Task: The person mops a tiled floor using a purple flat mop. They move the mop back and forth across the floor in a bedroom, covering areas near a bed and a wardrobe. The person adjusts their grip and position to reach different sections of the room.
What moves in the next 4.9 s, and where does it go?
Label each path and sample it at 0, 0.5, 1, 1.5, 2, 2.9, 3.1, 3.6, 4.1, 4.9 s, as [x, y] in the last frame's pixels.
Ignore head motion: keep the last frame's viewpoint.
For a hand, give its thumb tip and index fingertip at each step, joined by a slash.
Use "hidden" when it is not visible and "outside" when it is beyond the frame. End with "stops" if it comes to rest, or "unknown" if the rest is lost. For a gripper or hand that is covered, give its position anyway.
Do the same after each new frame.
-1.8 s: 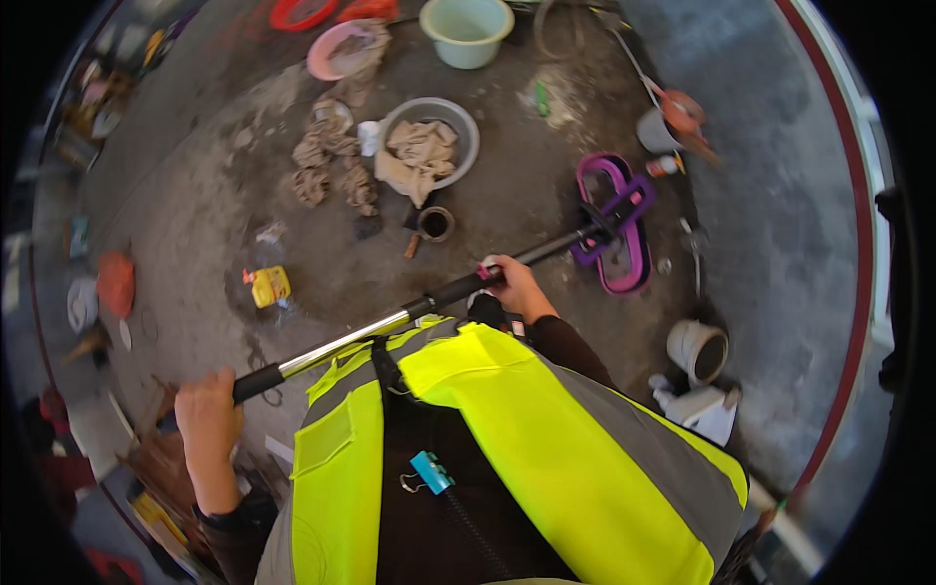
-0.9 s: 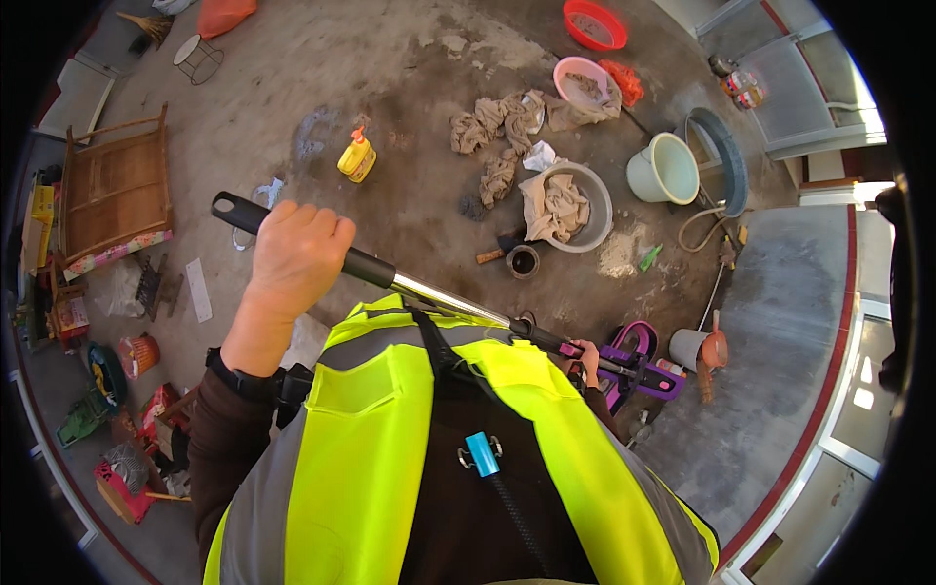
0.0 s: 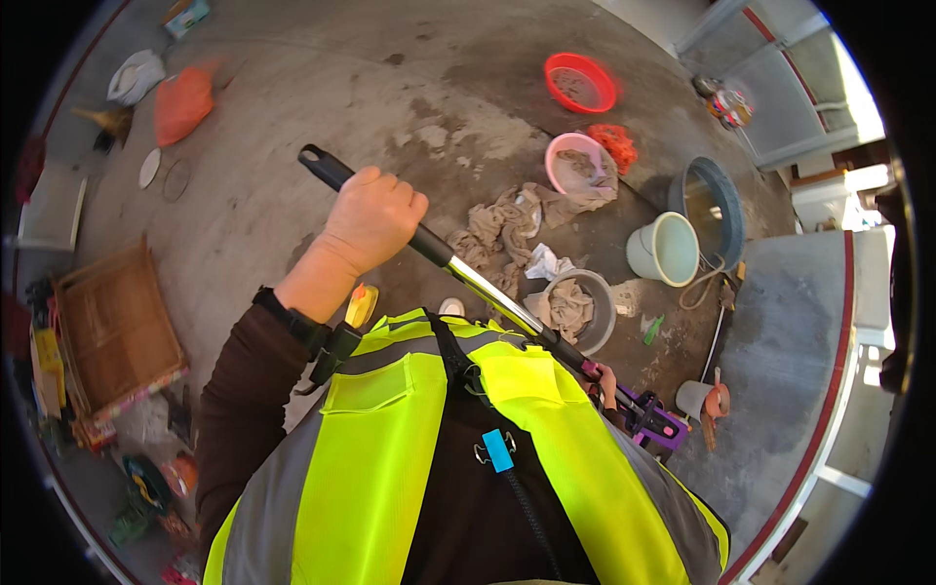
purple flat mop: [550, 339] [548, 263] [455, 125] [477, 40] outside outside outside outside outside outside
left hand: [405, 218]/[401, 219] [408, 95]/[406, 93] outside outside outside outside outside outside outside [713, 2]/outside
right hand: [588, 371]/[591, 368] [589, 322]/[581, 322] [508, 242]/[514, 239] [508, 134]/[507, 138] [524, 58]/[521, 57] [516, 19]/[521, 26] [518, 22]/[518, 23] outside [558, 2]/[564, 8] [601, 17]/[599, 18]

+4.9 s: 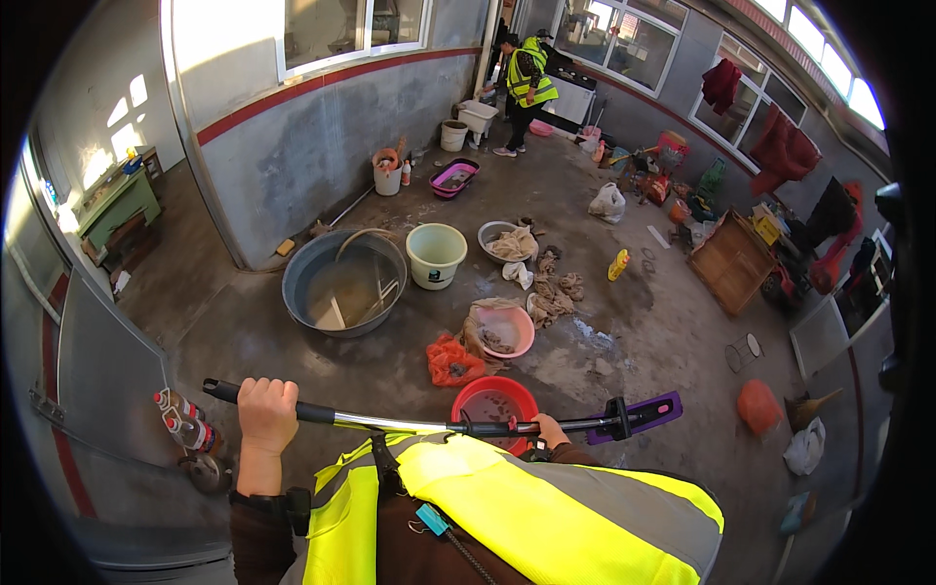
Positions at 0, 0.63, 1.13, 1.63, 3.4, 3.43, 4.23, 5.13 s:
purple flat mop: [475, 429] [515, 439] [524, 438] [517, 434] [233, 443] [225, 439] [113, 360] [102, 262]
left hand: [287, 399]/[288, 403] [355, 375]/[355, 379] [361, 402]/[367, 402] [351, 430]/[356, 430] [169, 563]/[165, 558] [167, 564]/[163, 559] [49, 424]/[46, 423] [51, 262]/[50, 261]
right hand: [533, 418]/[531, 423] [565, 443]/[562, 445] [564, 445]/[562, 440] [553, 420]/[549, 424] [282, 377]/[284, 376] [270, 373]/[273, 373] [140, 349]/[143, 348] [126, 278]/[127, 278]

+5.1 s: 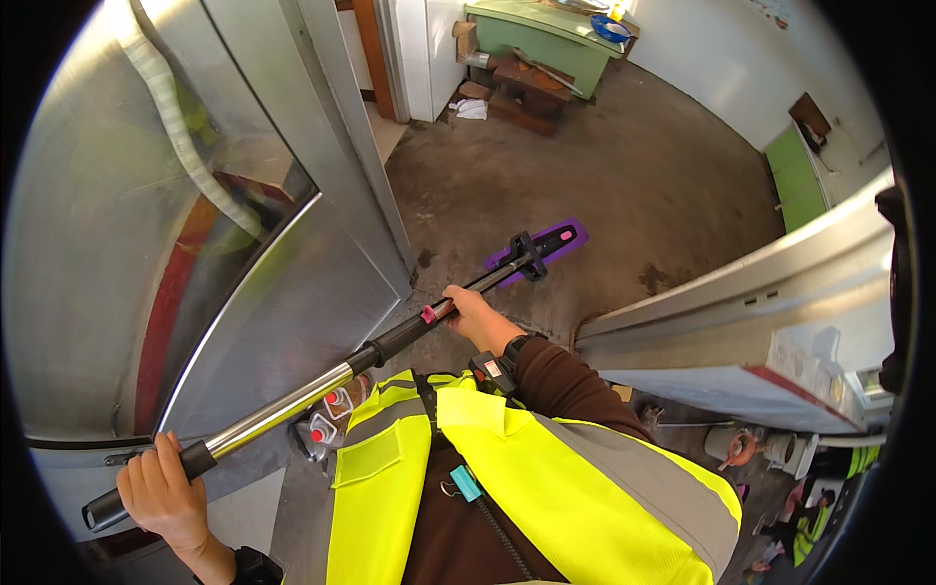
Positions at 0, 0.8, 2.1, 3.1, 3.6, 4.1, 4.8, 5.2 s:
purple flat mop: [392, 342] [431, 156] [382, 119] [354, 99] [321, 67] [305, 47] [328, 56] [329, 15]
left hand: [163, 437]/[158, 439] [264, 152]/[257, 147] [421, 121]/[399, 123] [386, 115]/[373, 118] [336, 76]/[325, 81] [313, 67]/[306, 69] [317, 35]/[303, 45] [317, 27]/[311, 31]
right hand: [444, 290]/[447, 294] [443, 173]/[445, 176] [382, 144]/[382, 147] [353, 135]/[354, 136] [333, 90]/[331, 97] [402, 57]/[403, 62] [351, 87]/[352, 89] [373, 83]/[373, 86]

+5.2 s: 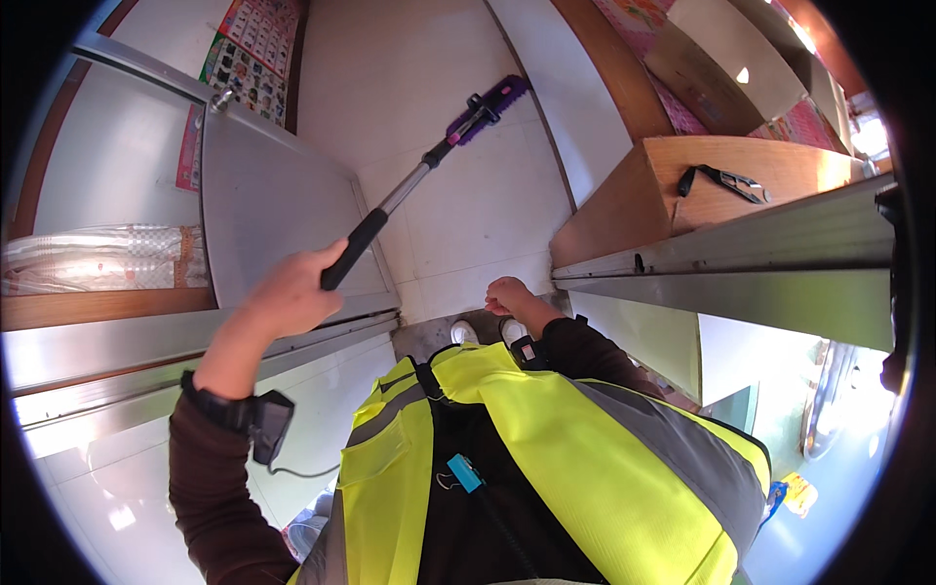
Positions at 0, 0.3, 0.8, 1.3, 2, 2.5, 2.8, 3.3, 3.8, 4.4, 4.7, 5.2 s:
purple flat mop: [434, 156] [430, 195] [426, 221] [450, 156] [406, 145] [390, 91] [368, 110] outside [387, 97] [352, 146] [330, 153] [297, 160]
left hand: [328, 307]/[335, 249] [316, 378]/[326, 310] [277, 460]/[288, 378] [380, 298]/[382, 261] [316, 289]/[323, 252] [322, 188]/[328, 181] [251, 223]/[263, 218] [368, 51]/[367, 49] [332, 211]/[323, 188] [321, 175]/[319, 176] [290, 178]/[291, 177] [239, 181]/[241, 182]
right hand: [483, 294]/[483, 292] [483, 294]/[483, 295] [409, 254]/[405, 248] [474, 254]/[470, 255] [377, 197]/[384, 203] [362, 148]/[374, 165] [343, 164]/[352, 183] [437, 43]/[439, 52] [482, 50]/[481, 56] [542, 4]/outside [548, 0]/outside [554, 1]/outside

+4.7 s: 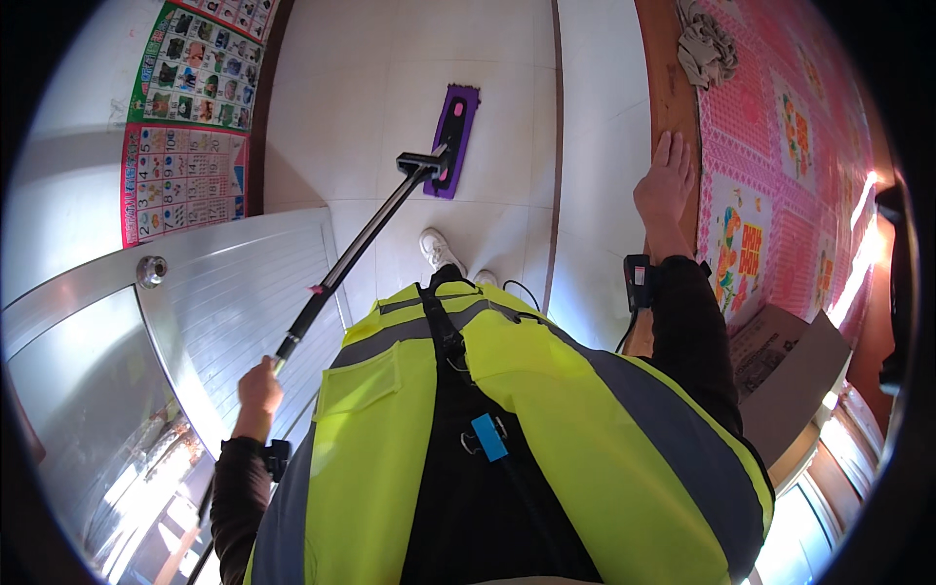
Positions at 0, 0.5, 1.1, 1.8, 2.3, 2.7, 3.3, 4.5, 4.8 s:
purple flat mop: [304, 319] [268, 325] [278, 323] [243, 279] [254, 190] [253, 181] [270, 233] [254, 275] [261, 253]
left hand: [269, 374]/[269, 367] [217, 375]/[218, 373] [240, 375]/[241, 366] [180, 330]/[181, 324] [187, 237]/[188, 233] [158, 205]/[167, 186] [174, 259]/[180, 247] [169, 291]/[169, 285] [170, 265]/[172, 256]

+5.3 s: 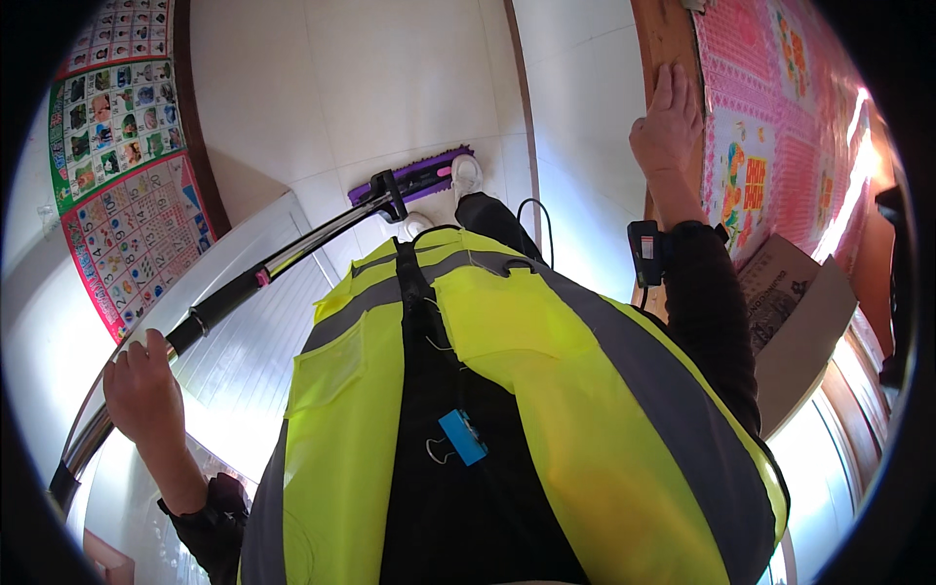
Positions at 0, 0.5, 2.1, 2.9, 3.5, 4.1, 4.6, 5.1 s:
purple flat mop: [231, 297] [240, 288] [252, 290] [293, 266] [277, 285] [293, 211] [266, 65] hidden
left hand: [148, 352]/[145, 343] [158, 347]/[156, 349] [189, 365]/[185, 375] [227, 349]/[219, 346] [225, 350]/[223, 355] [260, 346]/[251, 344] [201, 174]/[195, 170] unknown
right hand: [650, 111]/[665, 68] [655, 106]/[668, 65] [655, 106]/[670, 64] [654, 103]/[667, 61] [653, 117]/[666, 68] [649, 122]/[664, 75] [638, 69]/[657, 36] outside

